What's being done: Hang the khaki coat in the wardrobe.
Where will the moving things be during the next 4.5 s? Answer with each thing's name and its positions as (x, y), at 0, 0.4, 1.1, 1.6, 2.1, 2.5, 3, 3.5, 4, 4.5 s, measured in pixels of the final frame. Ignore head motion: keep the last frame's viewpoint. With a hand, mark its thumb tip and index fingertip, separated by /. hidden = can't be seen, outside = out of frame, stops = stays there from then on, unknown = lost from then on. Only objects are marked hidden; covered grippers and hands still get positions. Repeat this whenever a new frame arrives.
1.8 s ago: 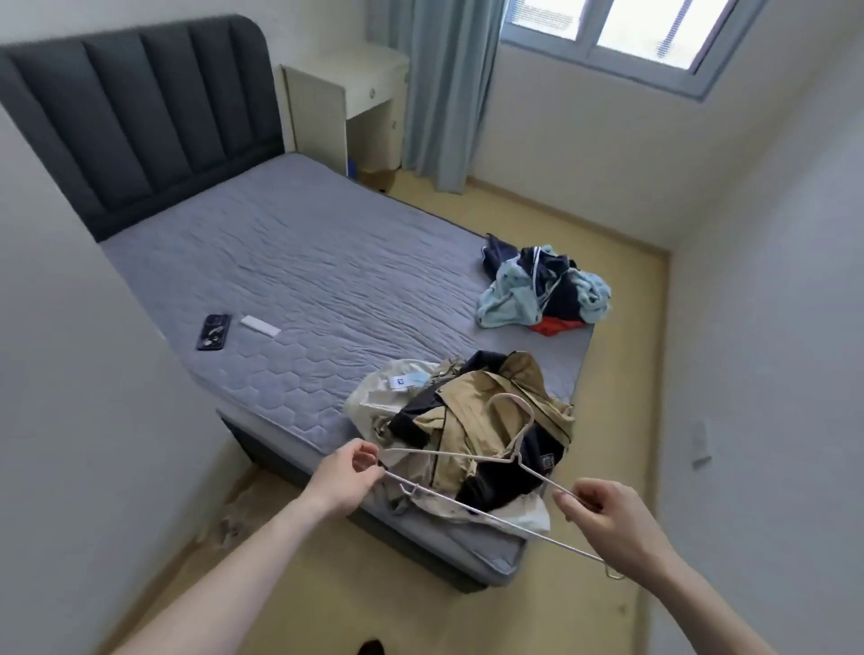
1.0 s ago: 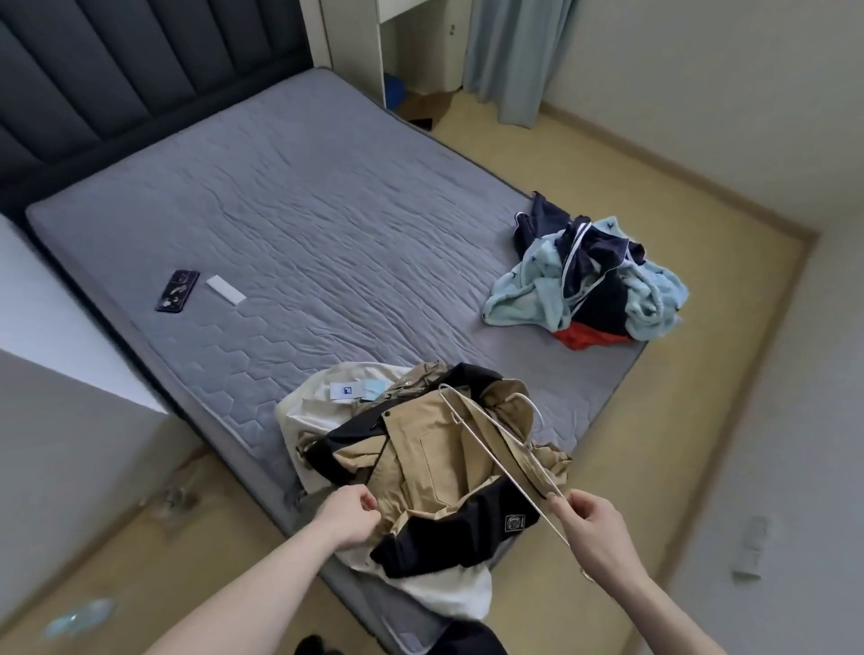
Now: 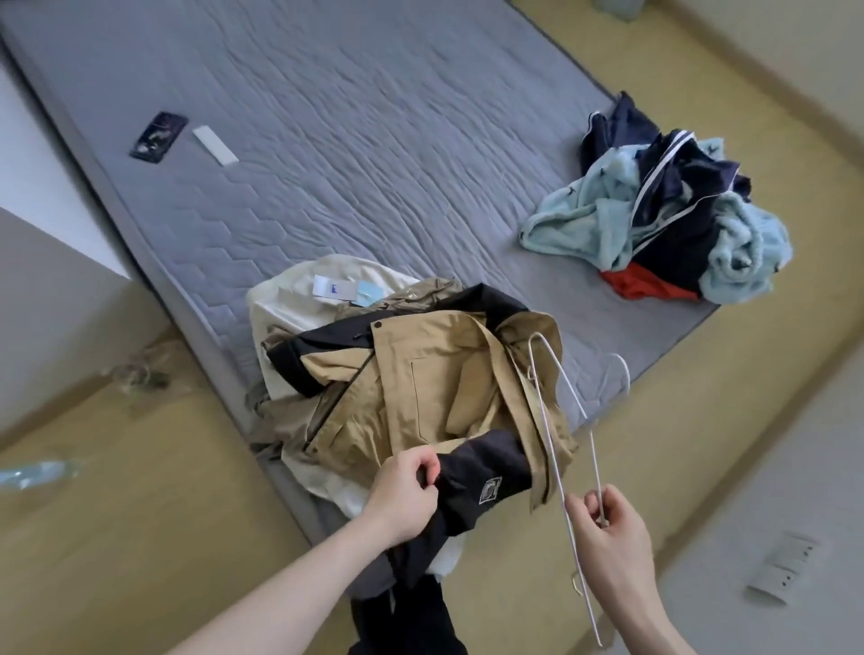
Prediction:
khaki and black coat: (425, 412) (381, 512) (328, 584) (388, 534) (397, 552) (407, 560) (294, 553) outside outside outside
white wire hanger: (574, 459) (593, 597) (101, 360) hidden (512, 429) (478, 449) hidden hidden hidden hidden
left hand: (421, 488)/(429, 484) outside outside outside unknown
right hand: (572, 501)/(601, 528) (515, 620)/(568, 625) (311, 492)/(273, 477) unknown

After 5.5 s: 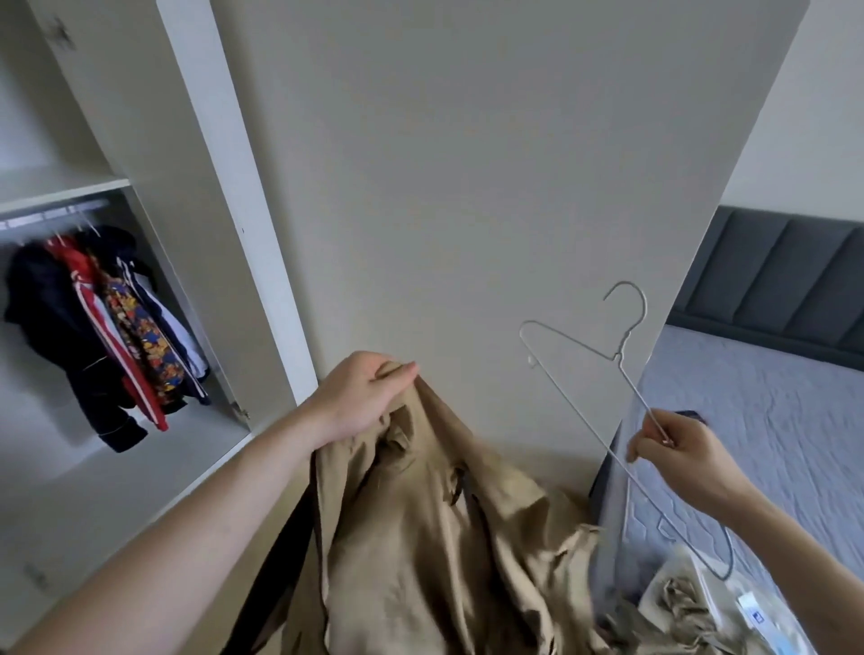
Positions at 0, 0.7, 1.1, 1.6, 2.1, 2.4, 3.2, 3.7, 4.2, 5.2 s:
khaki and black coat: (425, 540) (357, 470) (361, 474) (409, 469) (436, 448) (444, 459) (442, 408) (430, 422) (400, 409) (456, 440)
white wire hanger: (614, 405) (548, 409) (495, 420) (488, 408) (508, 406) (520, 414) (547, 381) (539, 370) (516, 347) (448, 203)
left hand: (416, 365)/(370, 383) (377, 335)/(338, 335) (384, 310)/(341, 307) (443, 284)/(397, 307) (423, 253)/(378, 284) (495, 308)/(463, 348) (492, 258)/(439, 277) (465, 255)/(398, 267) (441, 237)/(371, 244) (387, 255)/(373, 286)
right hand: (640, 449)/(658, 459) (614, 411)/(613, 451) (562, 412)/(566, 442) (537, 390)/(528, 422) (567, 402)/(549, 422) (558, 404)/(536, 416) (591, 365)/(562, 385) (653, 466)/(619, 462) (470, 471)/(480, 430) (436, 368)/(461, 385)

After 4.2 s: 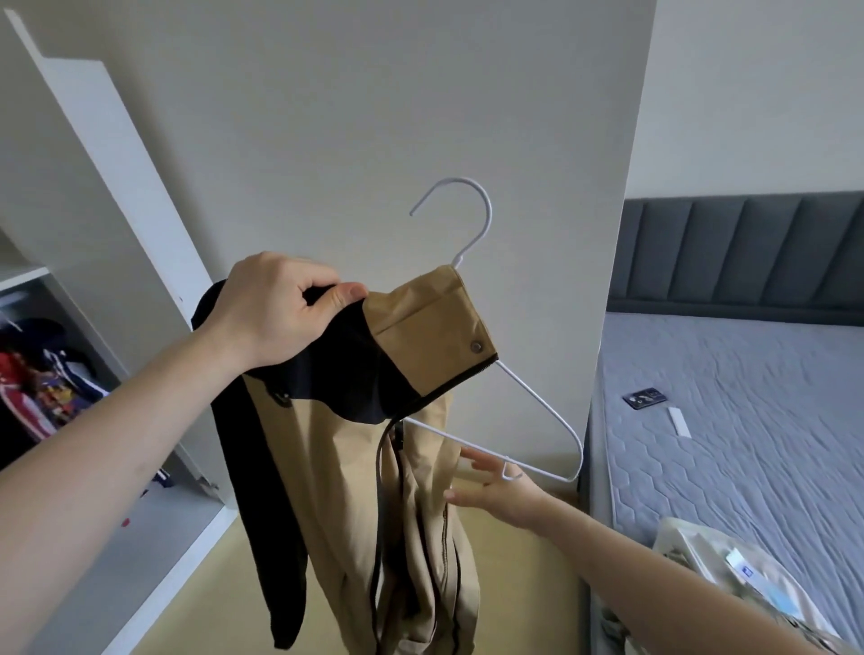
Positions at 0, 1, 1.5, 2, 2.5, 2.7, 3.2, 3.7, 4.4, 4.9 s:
khaki and black coat: (358, 452) (415, 471) (419, 456) (417, 445) (399, 463) (347, 474) (156, 494) (40, 508) (5, 463) outside
white wire hanger: (452, 371) (371, 245) (424, 256) (442, 286) (340, 315) (267, 339) (40, 353) outside outside outside
left hand: (363, 282)/(296, 301) (322, 304)/(313, 336) (352, 303)/(334, 333) (362, 321)/(358, 337) (307, 369)/(309, 387) (237, 405)/(244, 394) (149, 407)/(133, 416) (27, 428)/(30, 449) outside outside
right hand: (441, 497)/(445, 454) (377, 408)/(404, 419) (443, 422)/(435, 419) (519, 359)/(523, 372) (440, 380)/(466, 394) (379, 399)/(404, 408) (173, 420)/(192, 429) (27, 443)/(25, 452) (44, 381)/(41, 381) (1, 367)/outside

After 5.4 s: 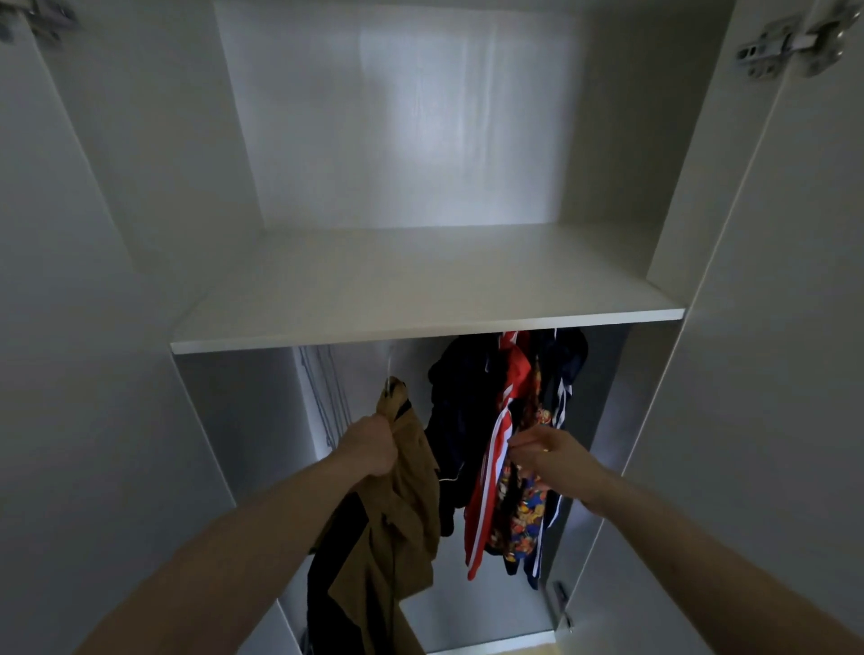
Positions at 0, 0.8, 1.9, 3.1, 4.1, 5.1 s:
khaki and black coat: (378, 527) (333, 528) (406, 477) (434, 471) (426, 505) (426, 505)
white wire hanger: (390, 371) (334, 378) (400, 347) hidden hidden hidden
white wire hanger: hidden hidden (328, 392) (328, 392) (306, 386) (373, 420)
black jacket with white piping: (462, 419) (446, 431) (469, 428) (472, 394) stops
left hand: (384, 440)/(387, 446) (331, 443)/(332, 451) (398, 391)/(401, 398) (440, 360)/(429, 352) (336, 407)/(316, 382) (350, 476)/(357, 480)
right hand: (514, 453)/(509, 446) (451, 438)/(449, 397) (484, 416)/(468, 373) (502, 417)/(499, 395) (448, 444)/(446, 419) (458, 502)/(457, 478)

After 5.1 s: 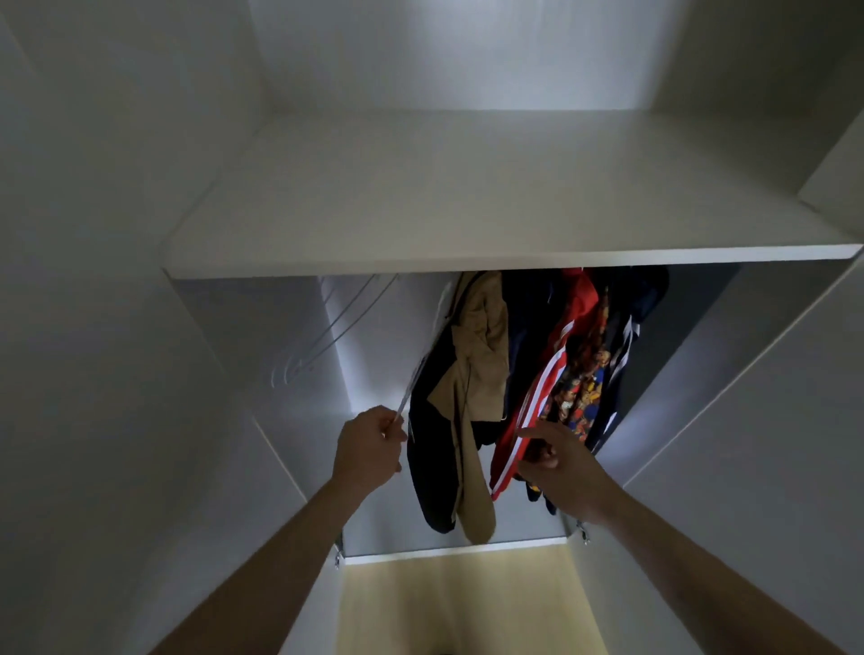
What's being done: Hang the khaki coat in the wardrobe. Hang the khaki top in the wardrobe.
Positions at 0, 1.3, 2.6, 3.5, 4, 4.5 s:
white wire hanger: (421, 365) outside hidden hidden hidden hidden
left hand: (393, 423)/(402, 429) outside unknown
right hand: (521, 464)/(518, 435) outside unknown

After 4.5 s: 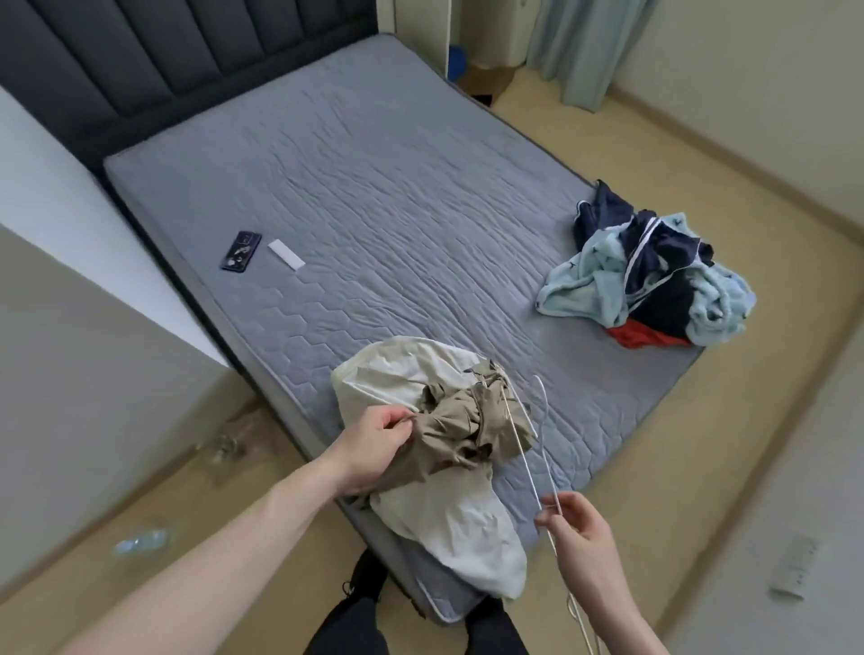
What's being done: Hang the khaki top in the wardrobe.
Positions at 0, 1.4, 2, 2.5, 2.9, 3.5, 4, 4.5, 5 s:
white wire hanger: (544, 493) outside outside outside outside hidden hidden outside outside
khaki top: (452, 429) outside (261, 637) outside outside outside (252, 646) (244, 625) outside
right hand: (543, 525)/(539, 515) outside outside outside outside unknown

